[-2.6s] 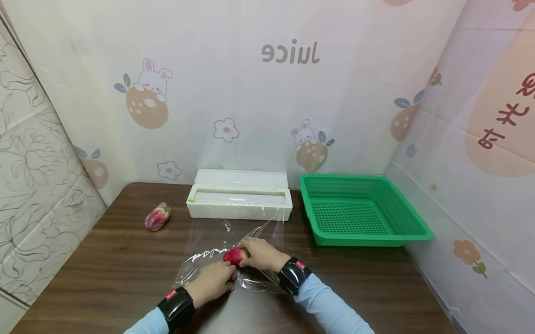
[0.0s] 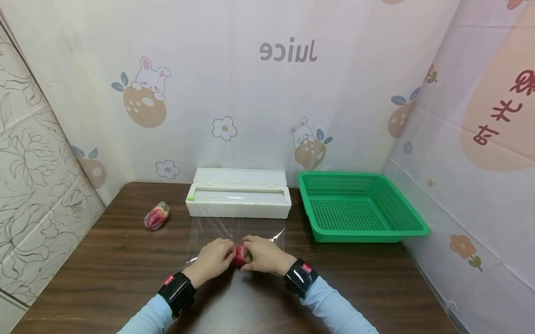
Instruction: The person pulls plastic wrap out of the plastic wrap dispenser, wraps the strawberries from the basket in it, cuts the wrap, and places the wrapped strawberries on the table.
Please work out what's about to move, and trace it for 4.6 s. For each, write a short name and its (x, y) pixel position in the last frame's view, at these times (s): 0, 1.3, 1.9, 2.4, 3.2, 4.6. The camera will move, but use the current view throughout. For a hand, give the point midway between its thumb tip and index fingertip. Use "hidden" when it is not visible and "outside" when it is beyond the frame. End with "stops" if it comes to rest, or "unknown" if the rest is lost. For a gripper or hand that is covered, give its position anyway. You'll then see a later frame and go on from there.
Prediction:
red strawberry: (242, 255) (242, 254) (245, 255) (247, 250) (242, 247) (242, 244)
left hand: (241, 257) (248, 272) (251, 258) (251, 253) (251, 245) (251, 241)
right hand: (251, 266) (253, 256) (252, 246) (255, 243) (254, 250) (253, 247)

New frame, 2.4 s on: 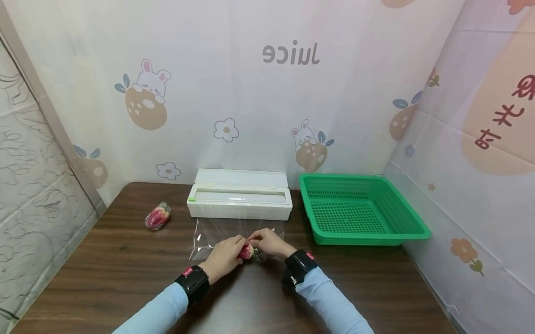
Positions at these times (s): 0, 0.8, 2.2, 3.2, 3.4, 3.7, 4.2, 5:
red strawberry: (247, 251) (243, 248) (242, 245) (243, 242) (244, 241) (244, 239) stops
left hand: (252, 254) (252, 246) (252, 242) (247, 245) (248, 244) (247, 241) (248, 238) (249, 237)
right hand: (256, 244) (254, 251) (254, 248) (252, 240) (252, 239) (254, 237) (254, 234) (253, 232)

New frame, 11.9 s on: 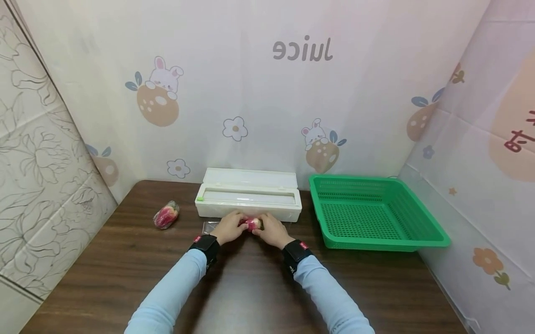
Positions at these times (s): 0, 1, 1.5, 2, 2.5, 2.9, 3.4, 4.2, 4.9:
clear plastic wrap sheet: (250, 224) (248, 224) (236, 227) (223, 221) stops
left hand: (255, 225) (255, 222) (238, 214) (210, 197) (213, 204) stops
right hand: (262, 226) (263, 222) (260, 218) (254, 217) (241, 214) (223, 206) (206, 206) (205, 202) (207, 201)

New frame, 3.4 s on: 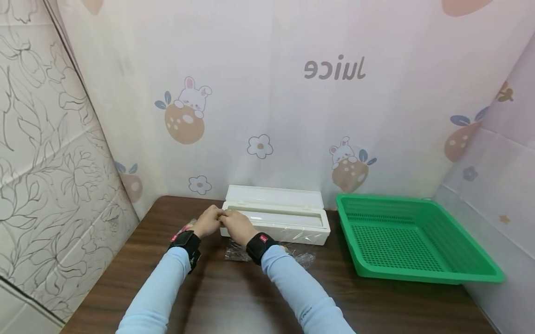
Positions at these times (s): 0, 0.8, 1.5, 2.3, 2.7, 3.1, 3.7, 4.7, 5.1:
small green slide cutter: hidden hidden hidden (235, 214) (241, 216) (253, 217) (264, 219) (272, 219) (276, 219)
right hand: (231, 224) (229, 219) (231, 219) (243, 219) (249, 220) (260, 223) (272, 224) (281, 225) (286, 225)

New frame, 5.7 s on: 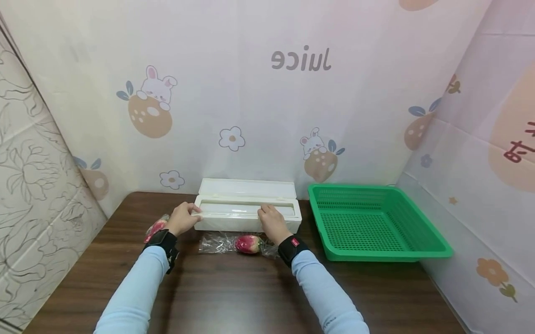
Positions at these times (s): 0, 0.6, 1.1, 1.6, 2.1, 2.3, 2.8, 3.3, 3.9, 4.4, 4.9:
small green slide cutter: (262, 212) (267, 213) (271, 213) (275, 214) (281, 214) (288, 215) (289, 215) (290, 215) (292, 215) hidden hidden
right hand: (269, 217) (275, 218) (280, 217) (284, 218) (290, 218) (297, 219) (298, 218) (300, 218) (303, 219) stops

